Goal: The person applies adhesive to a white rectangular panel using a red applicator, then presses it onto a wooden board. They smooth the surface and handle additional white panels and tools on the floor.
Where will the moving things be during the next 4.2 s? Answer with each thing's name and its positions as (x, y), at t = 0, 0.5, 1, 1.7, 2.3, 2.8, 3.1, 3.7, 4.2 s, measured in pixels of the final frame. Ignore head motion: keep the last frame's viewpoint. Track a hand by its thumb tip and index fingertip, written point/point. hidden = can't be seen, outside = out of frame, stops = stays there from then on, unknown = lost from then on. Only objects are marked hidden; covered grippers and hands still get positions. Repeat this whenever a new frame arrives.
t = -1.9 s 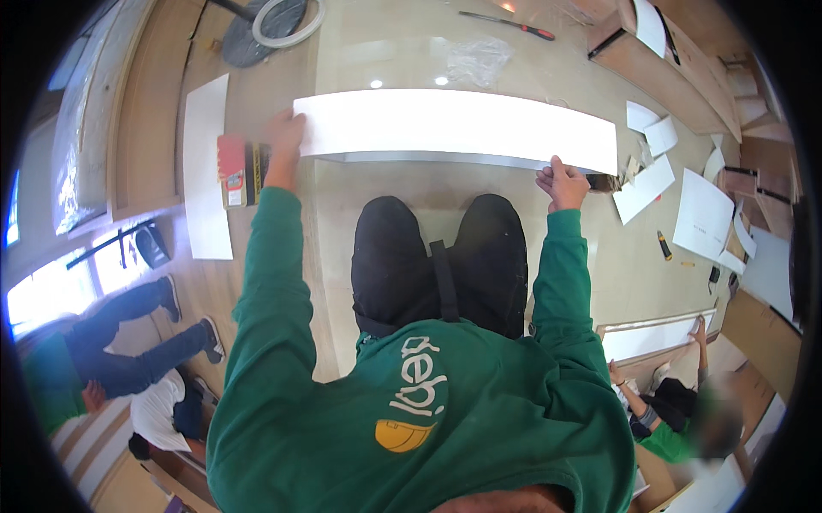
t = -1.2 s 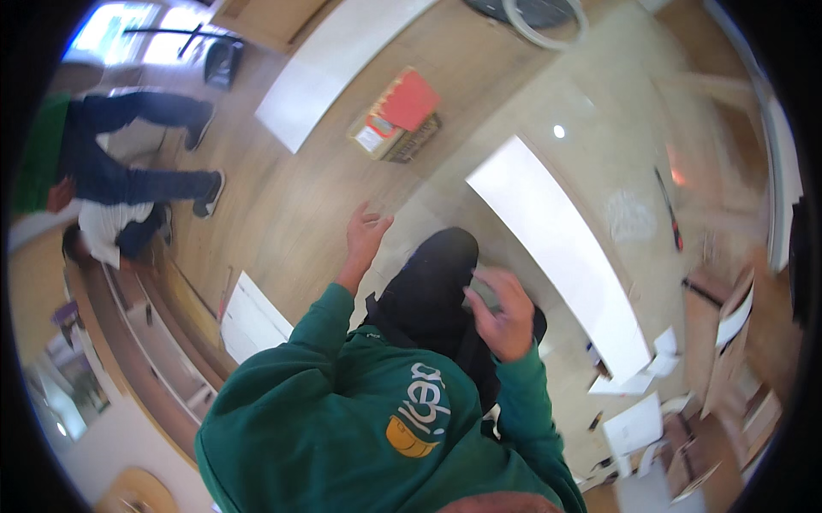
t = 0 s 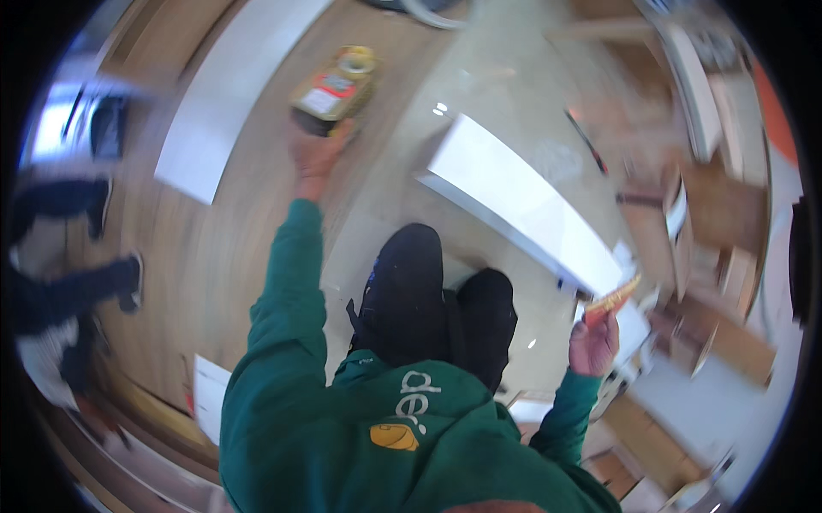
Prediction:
metal adhesive can: (333, 94) (452, 176) (446, 181) (440, 162) (449, 161) (571, 217) (602, 245) (561, 219) (339, 122)
red glue spreader card: (611, 300) (547, 328) (542, 343) (541, 334) (540, 332) (546, 338) (577, 319) (571, 220) (564, 231)
left hand: (353, 125)/(308, 104) (383, 164)/(422, 78) (409, 164)/(458, 83) (410, 155)/(460, 73) (422, 155)/(471, 77) (542, 196)/(595, 143) (585, 227)/(628, 172) (526, 203)/(563, 115) (339, 130)/(282, 102)
right hand: (614, 320)/(612, 302) (556, 335)/(554, 315) (551, 348)/(549, 330) (549, 340)/(547, 322) (548, 337)/(548, 320) (548, 343)/(551, 326) (575, 322)/(578, 310) (561, 244)/(572, 228) (563, 254)/(566, 238)

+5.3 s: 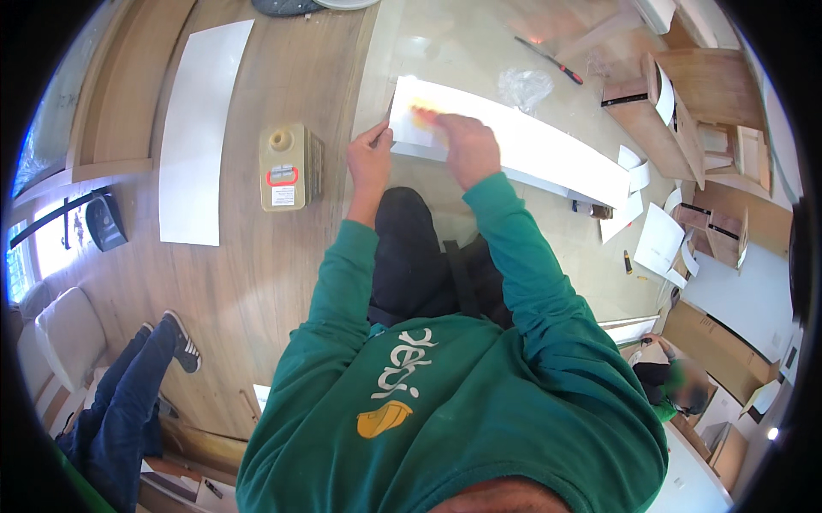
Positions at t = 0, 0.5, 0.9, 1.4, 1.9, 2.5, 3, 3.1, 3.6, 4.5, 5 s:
red glue spreader card: (426, 115) (420, 110) (425, 99) (425, 95) (399, 89) (441, 89) (422, 107) (408, 120) (399, 129) (484, 104) (433, 143)
left hand: (389, 131)/(385, 125) (389, 136)/(385, 133) (390, 137)/(387, 134) (389, 137)/(388, 133) (388, 135)/(386, 131) (387, 138)/(386, 131) (385, 140)/(387, 132) (385, 139)/(387, 131) (343, 140)/(361, 129) (382, 140)/(379, 135) (382, 140)/(378, 135)
right hand: (454, 131)/(442, 113) (441, 131)/(429, 113) (441, 118)/(430, 97) (440, 114)/(428, 92) (415, 116)/(411, 101) (449, 113)/(442, 95) (438, 128)/(427, 112) (428, 136)/(415, 119) (423, 147)/(410, 135) (493, 124)/(487, 103) (452, 156)/(443, 145)

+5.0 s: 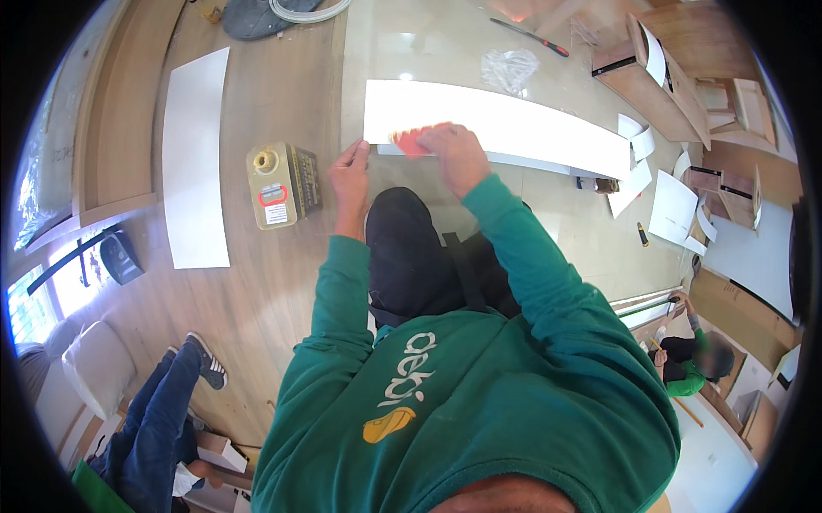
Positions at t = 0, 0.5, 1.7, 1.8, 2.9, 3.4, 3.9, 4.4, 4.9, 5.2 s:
red glue spreader card: (414, 141) (464, 107) (503, 108) (508, 106) (535, 110) (516, 175) (546, 123) (541, 136) (574, 142) (582, 127)
left hand: (365, 145)/(362, 140) (361, 145)/(358, 142) (355, 149)/(351, 146) (355, 149)/(350, 145) (347, 147)/(345, 143) (345, 149)/(342, 146) (420, 164)/(415, 167) (452, 152)/(449, 153) stops
right hand: (434, 151)/(423, 141) (478, 125)/(469, 105) (513, 126)/(506, 107) (516, 124)/(509, 105) (541, 129)/(539, 109) (538, 187)/(530, 172) (557, 142)/(554, 123) (552, 154)/(545, 140) (581, 162)/(580, 142) (586, 142)/(585, 126)

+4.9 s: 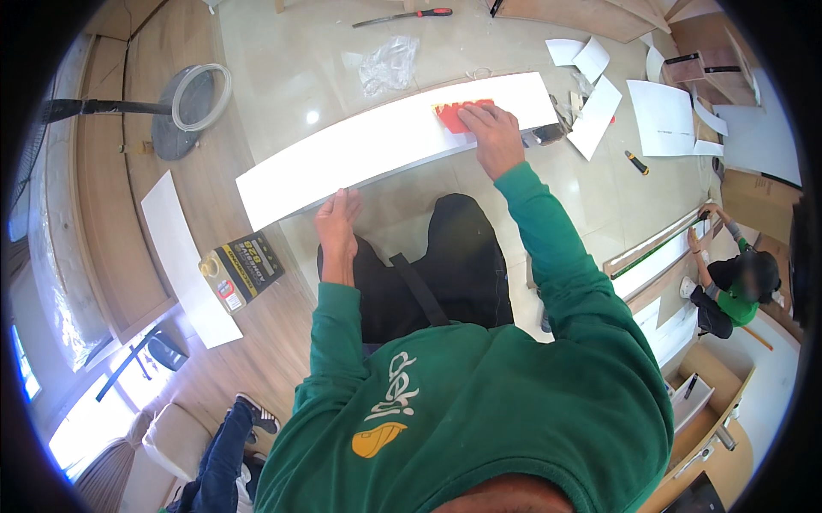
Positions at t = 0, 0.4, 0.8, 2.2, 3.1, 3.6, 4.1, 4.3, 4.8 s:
red glue spreader card: (457, 115) (466, 90) (455, 166) (517, 102) (530, 103) (540, 97) (546, 132) (566, 123) (566, 148)
left hand: (340, 190)/(348, 190) (343, 190)/(349, 192) (341, 193)/(348, 192) (333, 190)/(334, 189) (329, 187)/(331, 187) (327, 192)/(328, 192) (327, 189)/(328, 190) (328, 187)/(328, 187) (328, 183)/(329, 182)
right hand: (479, 131)/(463, 112) (481, 104)/(468, 88) (484, 169)/(466, 159) (538, 118)/(525, 99) (551, 116)/(536, 103) (558, 103)/(541, 96) (564, 145)/(552, 127) (578, 135)/(567, 118) (584, 156)/(570, 144)

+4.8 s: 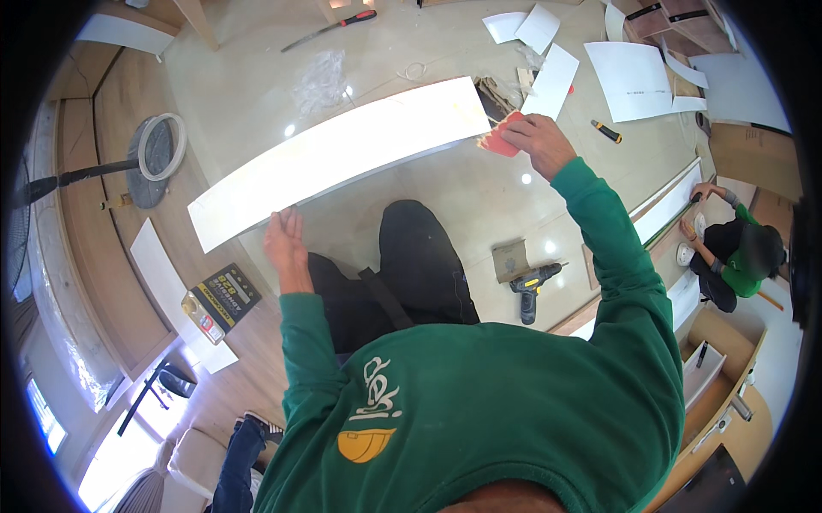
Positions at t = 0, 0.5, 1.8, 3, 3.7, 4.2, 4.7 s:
long white laminate strip: (333, 150) (337, 153) (328, 155) (315, 139) (315, 139) (315, 139) (330, 141)
red glue spreader card: (502, 135) (453, 149) (458, 119) (335, 194) (193, 305) stops
left hand: (273, 216)/(277, 213) (280, 213)/(288, 209) (327, 188)/(336, 185) (341, 224)/(338, 213) (310, 347)/(309, 341) (281, 302)/(277, 292) (311, 287)/(306, 276)
right hand: (526, 140)/(506, 130) (478, 167)/(470, 151) (479, 133)/(462, 123) (364, 196)/(338, 189) (211, 306)/(191, 309) (519, 132)/(516, 134) (498, 110)/(493, 109)

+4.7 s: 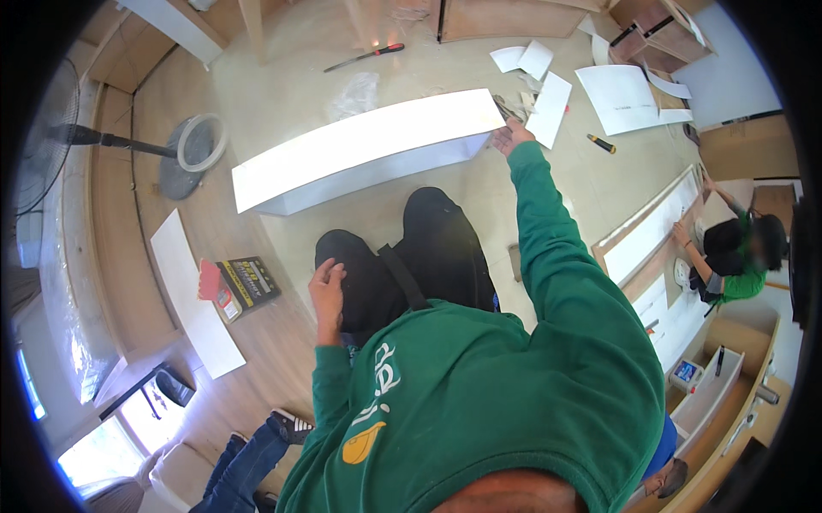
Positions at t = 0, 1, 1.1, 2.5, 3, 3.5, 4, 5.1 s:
long white laminate strip: (369, 139) hidden hidden (218, 39) (234, 47) (206, 37) (208, 54) (151, 123)
left hand: (339, 267)/(334, 260) (361, 248)/(358, 237) (346, 247)/(341, 236) unknown

